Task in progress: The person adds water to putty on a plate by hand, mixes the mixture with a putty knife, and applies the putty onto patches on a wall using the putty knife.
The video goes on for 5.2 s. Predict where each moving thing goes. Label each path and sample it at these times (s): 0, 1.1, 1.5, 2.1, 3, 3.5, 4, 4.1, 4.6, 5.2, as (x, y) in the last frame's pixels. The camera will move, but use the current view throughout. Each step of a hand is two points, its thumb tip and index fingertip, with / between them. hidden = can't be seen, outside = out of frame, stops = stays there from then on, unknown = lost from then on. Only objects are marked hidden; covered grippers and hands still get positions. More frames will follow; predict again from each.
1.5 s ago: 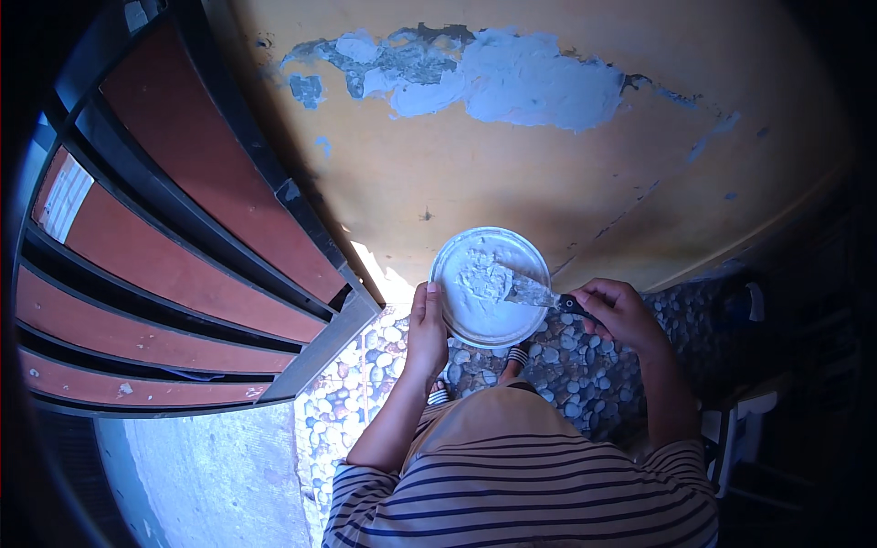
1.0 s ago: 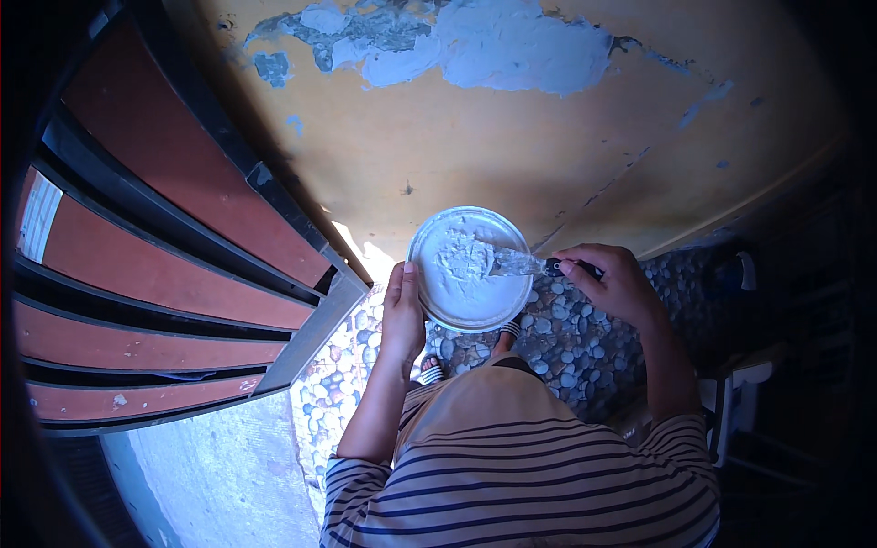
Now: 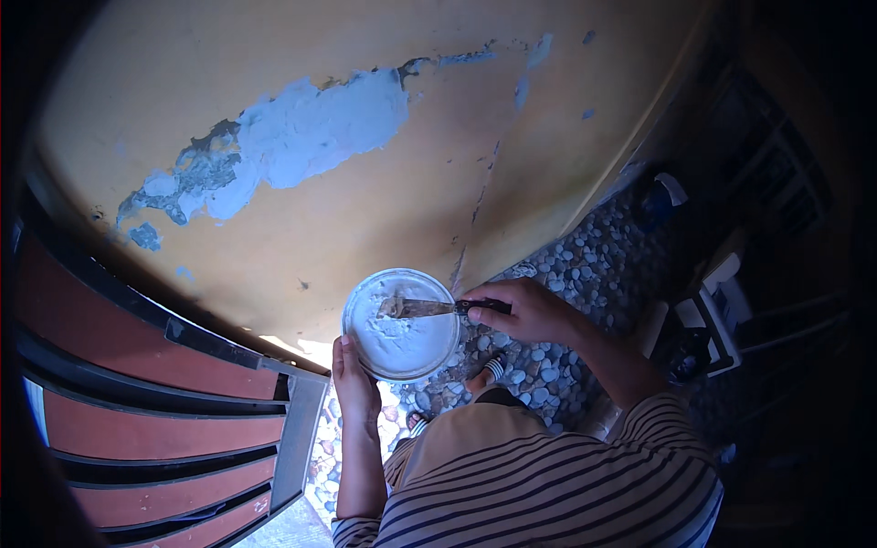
round white plate of putty: (400, 325) (524, 218) (542, 202) (547, 195) (535, 193) (534, 182) (537, 178) (537, 178) (539, 183) (525, 201)
putty knife with black handle: (447, 307) (573, 208) (585, 184) (593, 180) (597, 181) (585, 172) (586, 169) (584, 172) (590, 166) (581, 77)
left hand: (342, 336)/(356, 329) (483, 219)/(489, 217) (505, 201)/(509, 201) (514, 193)/(515, 192) (501, 195)/(502, 193) (501, 182)/(502, 181) (502, 176)/(505, 177) (504, 177)/(506, 177) (505, 183)/(505, 183) (491, 205)/(494, 201)
right hand: (475, 317)/(468, 300) (596, 211)/(583, 223) (608, 189)/(603, 201) (615, 182)/(608, 192) (617, 186)/(609, 178) (607, 173)/(601, 184) (606, 171)/(600, 183) (606, 173)/(600, 183) (613, 168)/(609, 181) (599, 103)/(587, 97)

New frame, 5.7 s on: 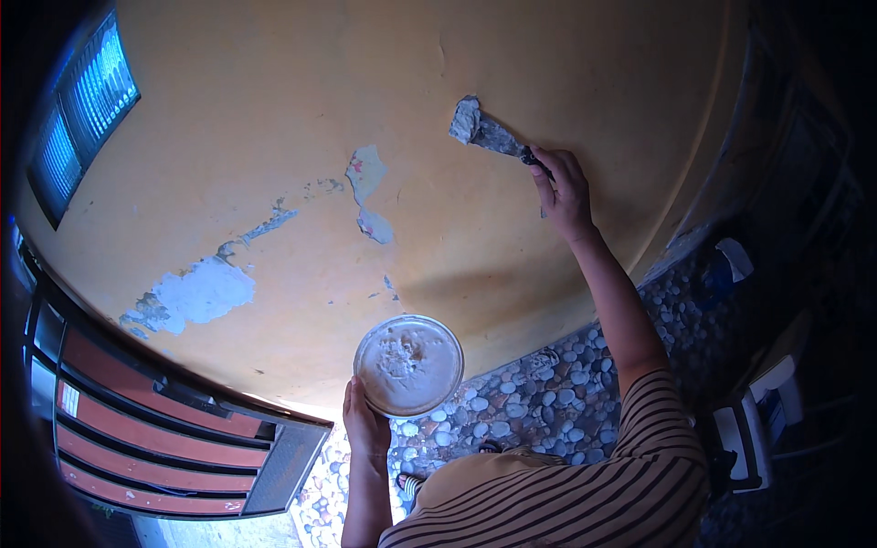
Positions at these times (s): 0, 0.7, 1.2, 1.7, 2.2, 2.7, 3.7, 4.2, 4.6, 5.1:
round white plate of putty: (408, 366) (416, 365) (414, 372) (423, 374) (422, 374) (422, 379) (422, 384) stops
putty knife with black handle: (507, 144) (513, 139) (529, 123) (526, 87) (531, 82) (522, 131) (516, 140) (528, 152) (512, 134) (524, 157)
left hand: (352, 379)/(368, 367) (360, 374)/(375, 365) (361, 380)/(375, 372) (371, 380)/(385, 373) (369, 381)/(384, 374) (371, 386)/(386, 380) (372, 390)/(386, 384) stops
right hand: (533, 167)/(535, 147) (545, 160)/(543, 142) (568, 132)/(561, 113) (558, 66)/(553, 71) (568, 72)/(564, 75) (554, 149)/(549, 128) (544, 166)/(539, 147) (554, 175)/(553, 157) (538, 160)/(535, 141) (550, 181)/(549, 163)

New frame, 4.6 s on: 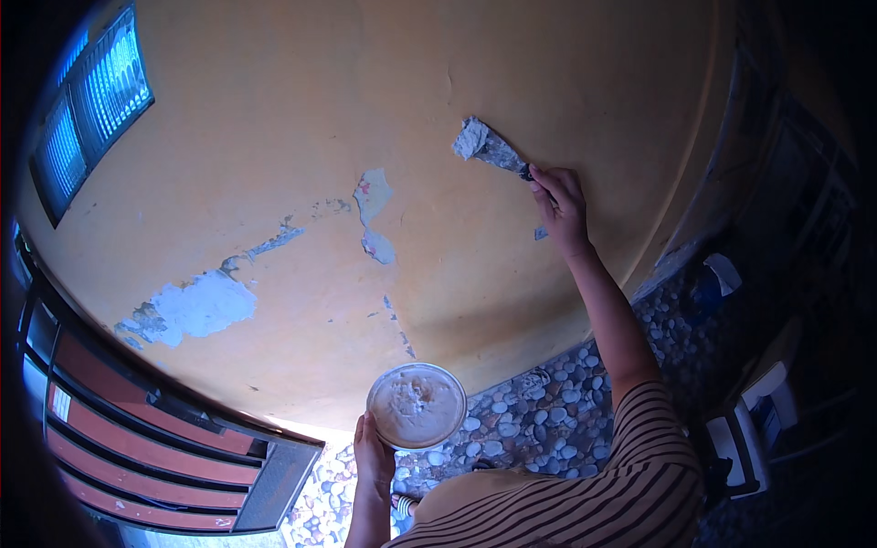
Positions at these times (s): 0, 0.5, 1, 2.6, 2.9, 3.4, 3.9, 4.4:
putty knife with black handle: (510, 160) (520, 183) (513, 181) (500, 174) (507, 195) (502, 174) (504, 182) (525, 168)
right hand: (534, 184)/(532, 167) (545, 205)/(544, 188) (537, 205)/(537, 187) (521, 207)/(522, 188) (524, 216)/(527, 199) (520, 211)/(522, 194) (520, 212)/(523, 196) (557, 180)/(545, 179)

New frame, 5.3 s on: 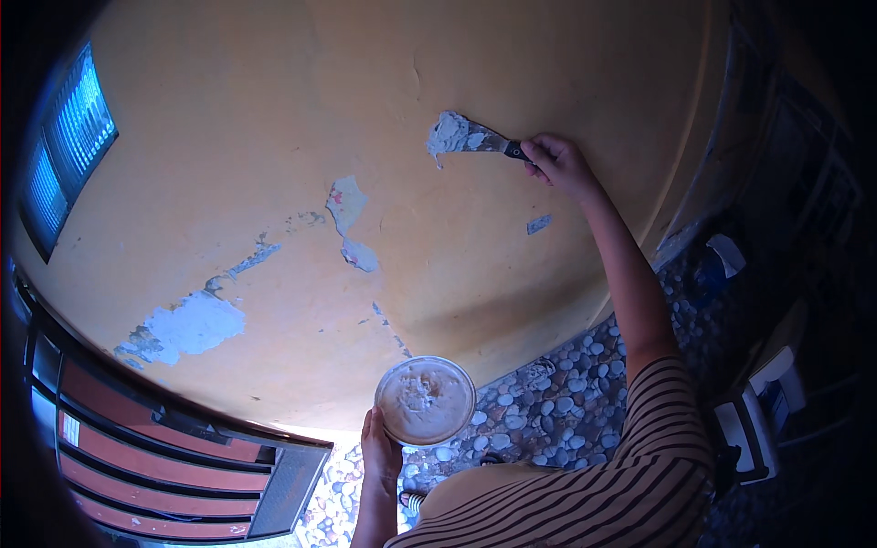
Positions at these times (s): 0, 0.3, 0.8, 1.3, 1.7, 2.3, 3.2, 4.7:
putty knife with black handle: (493, 144) (500, 150) (500, 155) (509, 160) (510, 163) (508, 155) (508, 192) (476, 181)
right hand: (524, 144)/(527, 162) (534, 151)/(535, 169) (536, 162)/(534, 177) (543, 166)/(542, 182) (544, 170)/(543, 187) (540, 163)/(539, 182) (535, 218)/(519, 227) (490, 213)/(474, 225)

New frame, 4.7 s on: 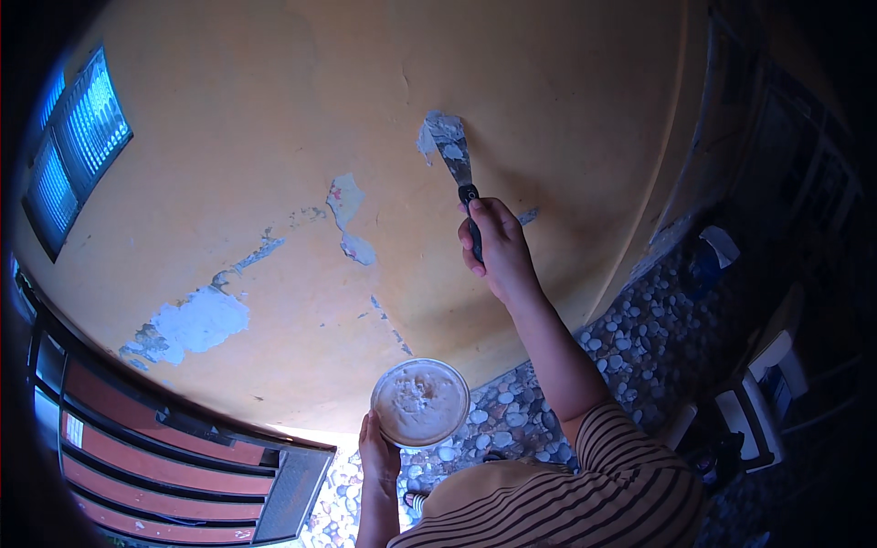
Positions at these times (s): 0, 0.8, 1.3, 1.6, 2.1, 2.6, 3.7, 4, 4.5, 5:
round white plate of putty: (419, 403) (419, 407) (418, 407) (421, 405) (431, 400) (427, 400) (431, 400) (438, 394) stops
putty knife with black handle: (462, 175) (445, 193) (446, 195) (459, 175) (462, 170) (459, 171) (460, 209) (474, 165) (470, 201) (459, 201)
left hand: (371, 411)/(384, 403) (370, 415)/(383, 407) (369, 414)/(383, 407) (372, 413)/(385, 406) (383, 409)/(396, 402) (377, 405)/(392, 399) (382, 410)/(395, 403) (391, 407)/(402, 399) stops
right hand: (476, 204)/(462, 216) (451, 218)/(443, 228) (455, 216)/(446, 229) (468, 207)/(457, 221) (475, 199)/(462, 218) (473, 198)/(460, 216) (477, 229)/(467, 246) (490, 190)/(478, 207) (484, 223)/(475, 240) (474, 230)/(467, 246)

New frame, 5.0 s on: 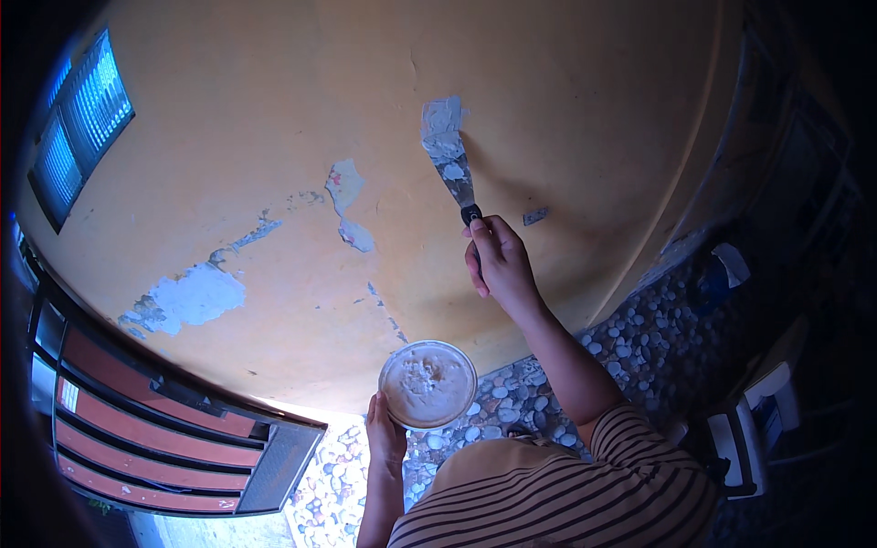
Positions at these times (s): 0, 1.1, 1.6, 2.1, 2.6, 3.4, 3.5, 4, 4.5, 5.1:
round white plate of putty: (428, 385) (456, 379) (432, 399) (416, 404) (415, 403) (408, 411) (409, 410) (408, 410) (408, 409) (402, 416)
putty knife with black handle: (463, 195) (538, 284) (437, 241) (406, 223) (362, 217) (337, 194) (334, 196) (357, 211) (355, 218) (439, 264)
left hand: (378, 393)/(392, 385) (407, 393)/(419, 382) (387, 421)/(397, 411) (371, 424)/(382, 415) (371, 423)/(382, 417) (365, 428)/(377, 422) (365, 428)/(376, 421) (365, 427)/(376, 419) (364, 426)/(376, 417) (360, 433)/(370, 424)
right hand: (476, 226)/(468, 242) (556, 293)/(555, 288) (463, 241)/(467, 228) (433, 213)/(434, 201) (378, 193)/(374, 181) (347, 157)/(354, 146) (342, 162)/(349, 150) (365, 186)/(364, 175) (370, 196)/(366, 182) (467, 271)/(468, 259)

